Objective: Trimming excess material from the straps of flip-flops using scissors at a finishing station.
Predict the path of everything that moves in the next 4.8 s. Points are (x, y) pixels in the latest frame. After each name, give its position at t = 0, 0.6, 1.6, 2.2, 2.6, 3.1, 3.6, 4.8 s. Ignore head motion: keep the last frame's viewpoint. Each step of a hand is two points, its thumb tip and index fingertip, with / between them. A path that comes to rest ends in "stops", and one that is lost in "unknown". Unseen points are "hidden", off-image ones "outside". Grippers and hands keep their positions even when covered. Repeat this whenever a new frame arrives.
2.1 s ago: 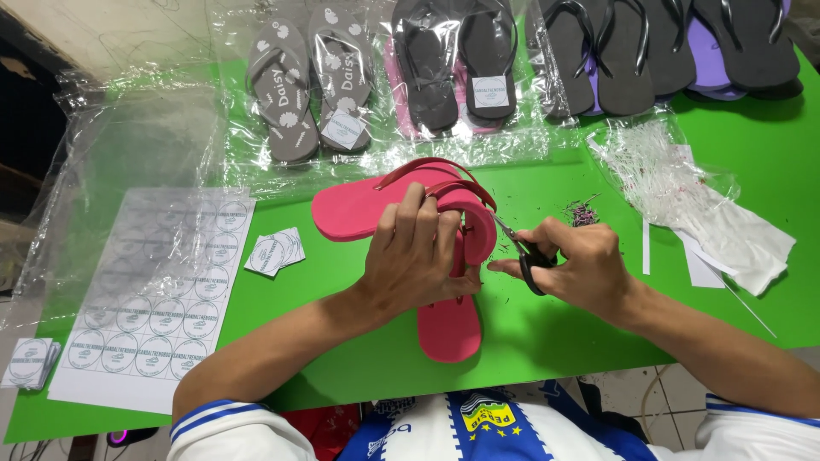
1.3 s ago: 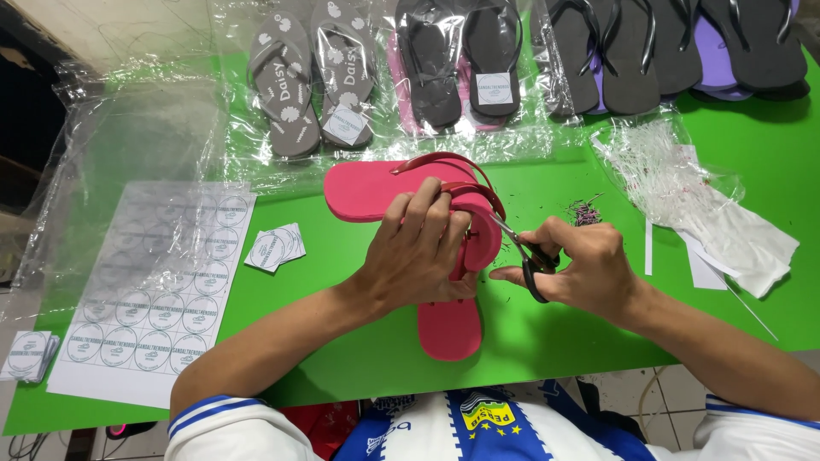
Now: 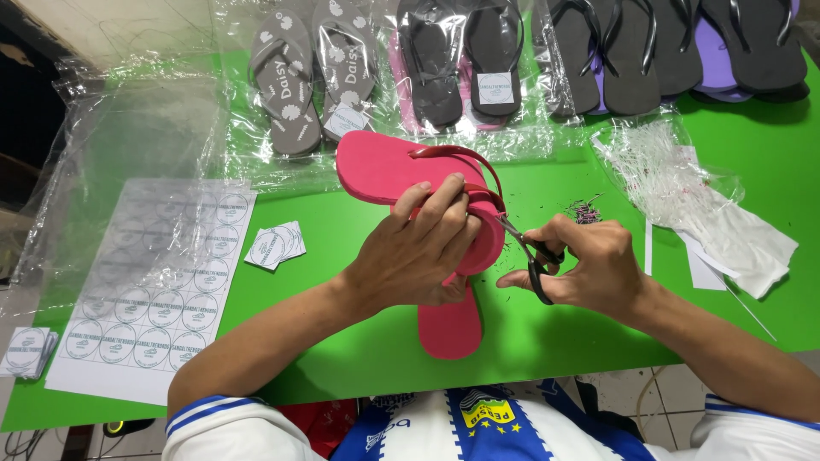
pink flip-flop: (442, 186) (443, 188) (445, 190) (446, 191) (448, 192) (463, 207) (486, 226) (472, 220)
left hand: (445, 271)/(465, 224) (443, 264)/(475, 220) (431, 267)/(482, 218) (427, 272)/(482, 220) (427, 276)/(481, 224) (434, 294)/(488, 242) (504, 333)/(462, 228) (497, 292)/(447, 223)
right hand: (507, 273)/(533, 240) (506, 270)/(532, 242) (509, 265)/(533, 244) (511, 261)/(533, 242) (506, 266)/(531, 241) (496, 276)/(518, 209) (500, 294)/(517, 227) (500, 307)/(530, 255)

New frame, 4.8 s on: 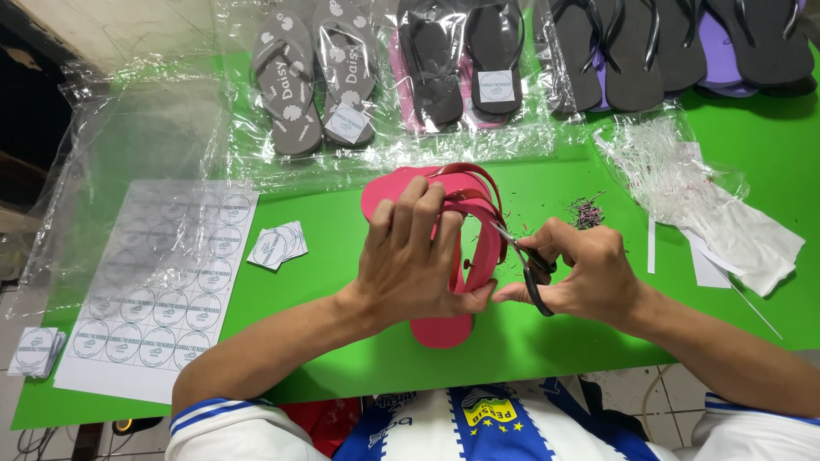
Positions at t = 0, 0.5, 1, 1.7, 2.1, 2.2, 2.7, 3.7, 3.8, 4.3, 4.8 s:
black-handled scissors: (527, 260) (527, 255) (530, 255) (525, 252) (529, 253) (533, 256) (544, 243) (556, 236) (557, 234) (556, 230) (531, 257)
pink flip-flop: (471, 218) (472, 216) (476, 224) (481, 234) (482, 238) (482, 238) (495, 231) (498, 232) (498, 232) (499, 231) (484, 213)
left hand: (496, 290)/(446, 221) (500, 286)/(448, 219) (501, 292)/(453, 227) (509, 295)/(461, 230) (485, 299)/(464, 235) (482, 302)/(466, 232) (486, 327)/(478, 243) (499, 301)/(468, 233) (501, 299)/(466, 230) (498, 303)/(455, 220) (479, 276)/(455, 216)
right hand: (500, 304)/(531, 253) (504, 298)/(533, 249) (505, 297)/(539, 251) (503, 292)/(538, 246) (504, 297)/(538, 246) (507, 288)/(544, 249) (508, 274)/(524, 200) (514, 243)/(527, 209) (515, 241)/(527, 208) (519, 238)/(522, 206) (504, 299)/(537, 246)

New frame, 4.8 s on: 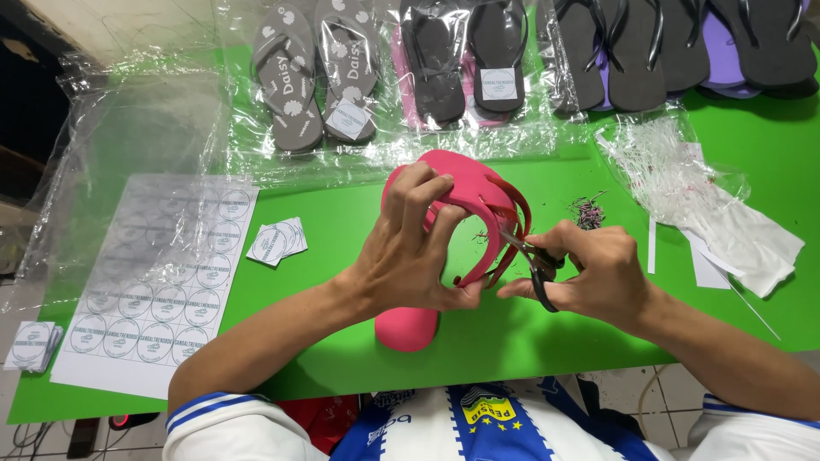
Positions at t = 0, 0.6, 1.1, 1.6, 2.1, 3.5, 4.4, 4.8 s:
black-handled scissors: (533, 256) (534, 254) (533, 257) (535, 255) (539, 256) (561, 237) (554, 248) (556, 251)
pink flip-flop: (487, 211) (491, 215) (495, 221) (493, 224) (496, 223) (521, 228) (503, 218) (508, 221)
left hand: (481, 275)/(458, 214) (493, 282)/(460, 217) (504, 292)/(469, 226) (499, 293)/(469, 228) (517, 290)/(476, 227) (539, 275)/(520, 199) (508, 255)/(490, 208) (513, 263)/(495, 209)
right hand: (505, 298)/(539, 245) (505, 285)/(541, 249) (508, 293)/(542, 249) (505, 304)/(547, 249) (506, 303)/(551, 247) (514, 264)/(549, 188) (523, 292)/(562, 239) (520, 284)/(564, 242)

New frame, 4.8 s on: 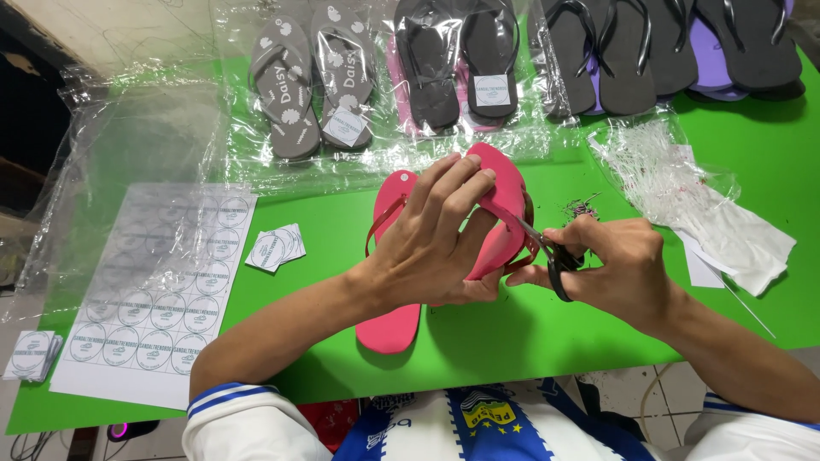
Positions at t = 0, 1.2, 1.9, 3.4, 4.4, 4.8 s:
pink flip-flop: (502, 223) (507, 238) (507, 238) (505, 256) stops
left hand: (508, 264)/(489, 211) (526, 281)/(503, 212) (521, 275)/(495, 228) (532, 283)/(506, 233) (525, 283)/(507, 228) (524, 281)/(504, 234)
right hand: (516, 286)/(558, 244) (515, 296)/(557, 244) (518, 299)/(565, 240) (517, 287)/(565, 238) (516, 283)/(557, 243) (532, 261)/(563, 251)

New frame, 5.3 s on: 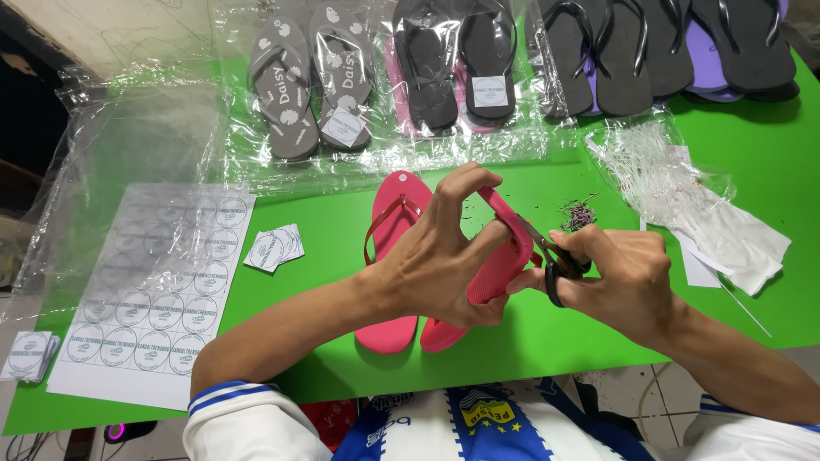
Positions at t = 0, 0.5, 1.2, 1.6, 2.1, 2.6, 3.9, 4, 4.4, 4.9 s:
black-handled scissors: (552, 255) (555, 254) (563, 255) (551, 257) (555, 265) (535, 259) (504, 255) (504, 254) (505, 256) (509, 262)
pink flip-flop: (504, 259) (505, 259) (508, 257) (497, 251) (491, 263) (462, 267) (431, 273) stops
left hand: (512, 281)/(509, 232) (514, 288)/(505, 234) (507, 278)/(507, 243) (512, 264)/(513, 195) (531, 189)/(535, 223) (484, 177)/(499, 218) (452, 224)/(457, 215) (451, 224)/(456, 215) (450, 224)/(456, 216) (458, 232)/(461, 220)
right hand: (529, 268)/(564, 247) (533, 269)/(571, 247) (521, 273)/(557, 225) (525, 254)/(545, 232) (522, 260)/(543, 245) (499, 252)/(519, 232) (484, 266)/(505, 240) (483, 268)/(504, 241) (482, 269)/(503, 243) (486, 281)/(508, 252)

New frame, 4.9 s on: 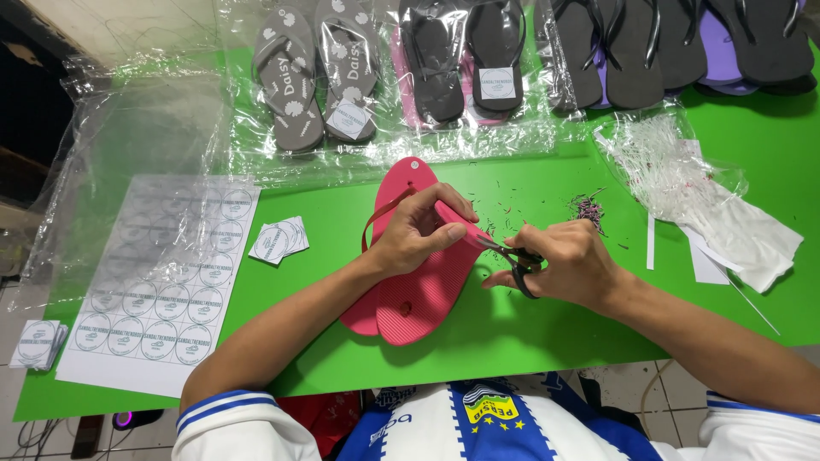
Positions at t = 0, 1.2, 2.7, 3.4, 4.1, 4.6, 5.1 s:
black-handled scissors: (515, 259) (532, 278) (532, 284) (527, 284) (528, 285) (526, 279) (536, 243)
left hand: (464, 228)/(467, 216) (484, 258)/(480, 236) (491, 269)/(485, 245) (493, 273)/(486, 248) (495, 273)/(487, 248) (495, 270)/(487, 247) (492, 240)/(490, 184)
right hand: (491, 277)/(514, 248) (512, 308)/(536, 275) (512, 321)/(537, 282) (508, 315)/(535, 280) (505, 318)/(536, 279) (505, 317)/(534, 276) (518, 242)/(528, 224)

